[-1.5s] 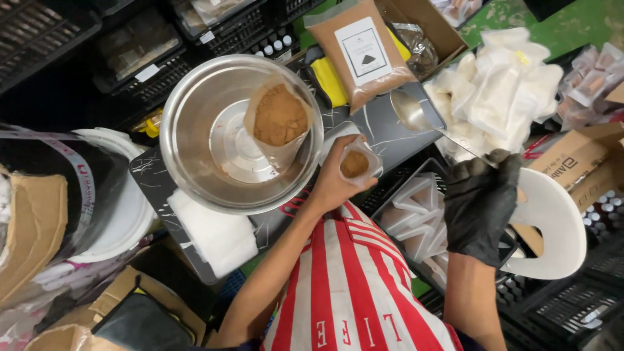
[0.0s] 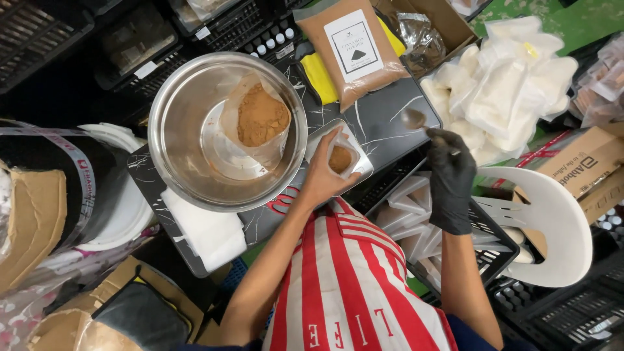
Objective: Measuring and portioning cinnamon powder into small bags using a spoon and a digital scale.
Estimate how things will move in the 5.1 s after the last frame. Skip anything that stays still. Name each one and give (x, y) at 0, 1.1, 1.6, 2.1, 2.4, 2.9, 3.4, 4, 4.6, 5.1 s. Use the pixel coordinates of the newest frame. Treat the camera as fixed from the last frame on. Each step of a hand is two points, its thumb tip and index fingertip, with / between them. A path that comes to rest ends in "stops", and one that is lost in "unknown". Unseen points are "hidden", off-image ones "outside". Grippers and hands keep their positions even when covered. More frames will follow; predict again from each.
small clear pouch of cinnamon: (341, 158) (307, 195) (325, 166) (341, 149) (345, 148) (344, 149) (338, 150) (338, 150) (341, 157) (238, 216)
metal spoon: (429, 130) hidden (430, 126) (444, 118) (443, 119) (440, 114) (445, 116) (442, 108) (431, 115) (293, 129)
left hand: (360, 177)/(340, 126) (334, 209)/(297, 162) (349, 185)/(317, 133) (365, 165)/(336, 116) (368, 165)/(342, 116) (368, 163)/(338, 115) (349, 190)/(302, 134) (328, 180)/(315, 137) (361, 175)/(336, 126) (279, 229)/(222, 174)
right hand: (436, 137)/(432, 132) (347, 164)/(345, 163) (473, 112)/(445, 123) (467, 115)/(454, 127) (466, 113)/(452, 128) (462, 106)/(447, 120) (465, 108)/(451, 122) (468, 106)/(454, 108) (460, 115)/(443, 115) (307, 122)/(302, 124)

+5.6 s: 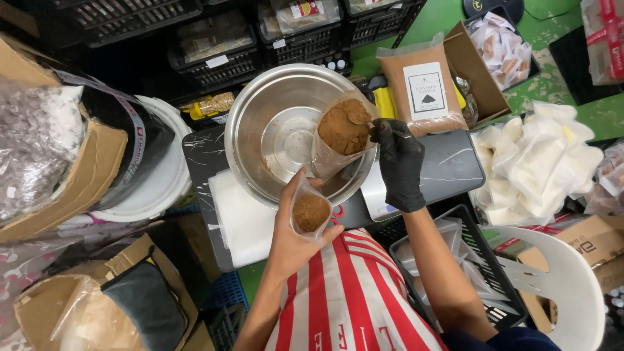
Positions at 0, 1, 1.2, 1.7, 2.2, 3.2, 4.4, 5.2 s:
small clear pouch of cinnamon: (310, 211) (294, 156) (309, 140) (324, 150) (415, 183) (407, 185) (304, 207) (289, 182)
metal spoon: (371, 125) (394, 136) (400, 148) (364, 163) (548, 187) (559, 181) (370, 133) (378, 138)
left hand: (342, 231)/(302, 170) (316, 173)/(283, 124) (322, 160)/(295, 114) (342, 171)/(313, 122) (424, 202)/(419, 153) (383, 214)/(379, 166) (335, 219)/(301, 171) (319, 199)/(284, 146)
right hand: (385, 120)/(378, 122) (425, 135)/(403, 136) (438, 149)/(410, 147) (390, 187)/(371, 179) outside/(592, 221) outside/(599, 200) (379, 127)/(373, 129) (397, 139)/(381, 141)

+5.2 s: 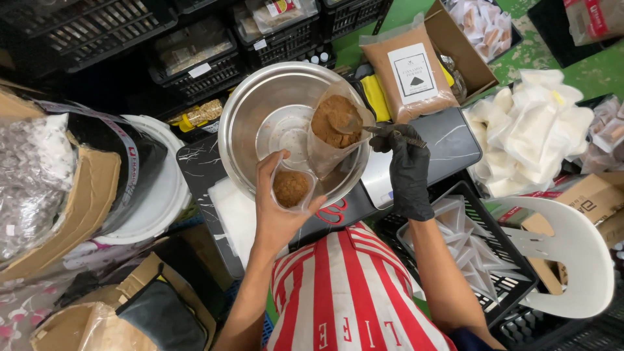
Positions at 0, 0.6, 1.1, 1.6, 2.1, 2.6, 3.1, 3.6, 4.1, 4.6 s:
small clear pouch of cinnamon: (293, 186) (300, 170) (316, 146) (351, 176) (410, 168) (415, 171) (415, 171) (415, 171) (416, 169) (369, 207)
metal spoon: (374, 130) (381, 131) (349, 164) (477, 161) (536, 178) (515, 166) (510, 164) (518, 167) (543, 174) (445, 144)
left hand: (324, 198)/(283, 150) (329, 184)/(286, 134) (339, 163)/(297, 118) (372, 199)/(347, 140) (420, 197)/(404, 142) (328, 196)/(343, 196) (351, 272)/(353, 247) (369, 237)/(353, 200) (418, 195)/(404, 140) (393, 221)/(352, 170)
right hand: (394, 128)/(378, 132) (402, 130)/(385, 135) (357, 184)/(350, 178) (537, 179)/(513, 182) (589, 201)/(564, 195) (564, 185)/(541, 181) (563, 181)/(536, 176) (569, 181)/(542, 179) (594, 190)/(568, 186) (481, 141)/(459, 140)

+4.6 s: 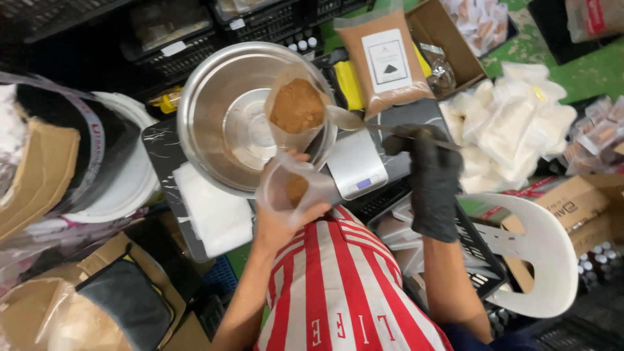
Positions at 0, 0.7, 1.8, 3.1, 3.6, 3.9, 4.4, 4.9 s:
small clear pouch of cinnamon: (293, 190) (200, 182) (259, 129) (362, 155) (362, 155) (362, 155) (362, 155) (368, 156)
metal spoon: (387, 130) (318, 112) (276, 152) (468, 155) (441, 138) (456, 144) (486, 166) (474, 170)
left hand: (331, 208)/(291, 153) (249, 188)/(181, 144) (284, 144)/(240, 100) (372, 200)/(348, 129) (319, 199)/(310, 170) (335, 188)/(328, 154) (372, 196)/(354, 128) (377, 182)/(376, 131)
right hand: (421, 127)/(402, 126) (334, 110)/(323, 108) (277, 170)/(279, 163) (514, 179)/(503, 175) (492, 151)/(471, 149) (506, 158)/(483, 156) (536, 186)/(516, 184) (520, 192)/(503, 188)

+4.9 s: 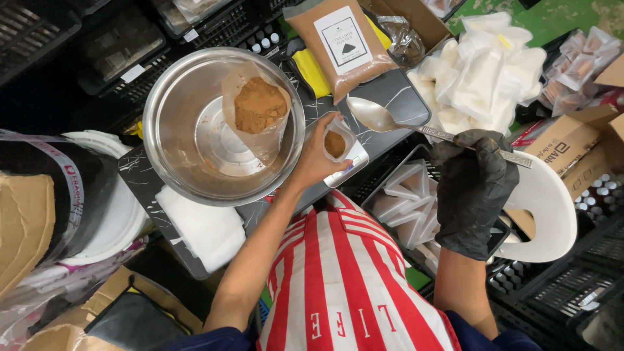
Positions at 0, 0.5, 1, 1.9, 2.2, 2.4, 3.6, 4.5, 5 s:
small clear pouch of cinnamon: (337, 140) (265, 195) (201, 203) (207, 150) (222, 136) (224, 142) (330, 140) (330, 140) (332, 147)
metal spoon: (432, 132) (308, 117) (260, 94) (282, 112) (235, 152) (239, 151) (377, 104) (397, 111) (374, 109)
left hand: (351, 164)/(339, 113) (297, 215)/(249, 157) (231, 210)/(167, 170) (234, 162)/(178, 125) (241, 151)/(185, 111) (248, 157)/(192, 116) (296, 178)/(294, 161) (326, 165)/(313, 112) (344, 161)/(329, 117)
right hand: (479, 145)/(464, 144) (327, 114)/(318, 113) (271, 85)/(268, 94) (305, 110)/(294, 110) (245, 169)/(242, 170) (260, 167)/(251, 164) (420, 107)/(403, 111) (443, 117)/(424, 121) (411, 109)/(399, 113)

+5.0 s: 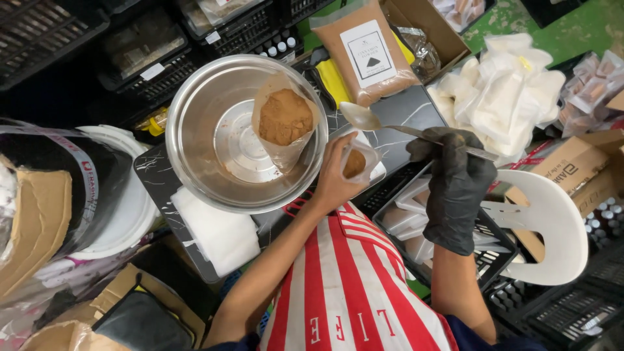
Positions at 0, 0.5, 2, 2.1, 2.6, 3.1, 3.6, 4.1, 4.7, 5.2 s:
small clear pouch of cinnamon: (358, 162) (238, 207) (227, 194) (230, 193) (254, 149) (269, 158) (366, 152) (364, 154) (364, 154) (344, 172)
metal spoon: (411, 132) (296, 116) (310, 126) (312, 125) (311, 150) (378, 141) (475, 146) (471, 137) (472, 139) (433, 131)
left hand: (367, 176)/(357, 131) (265, 205)/(220, 178) (252, 196)/(208, 157) (254, 197)/(212, 156) (274, 168)/(233, 125) (288, 177)/(248, 123) (376, 172)/(363, 123) (345, 205)/(314, 158) (381, 195)/(342, 122) (367, 186)/(339, 138)
right hand: (450, 135)/(436, 137) (301, 108)/(300, 115) (329, 119)/(318, 121) (330, 118)/(318, 121) (337, 152)/(324, 163) (425, 144)/(408, 141) (540, 164)/(521, 162) (534, 148)/(509, 151) (532, 155)/(511, 149) (488, 135)/(461, 135)

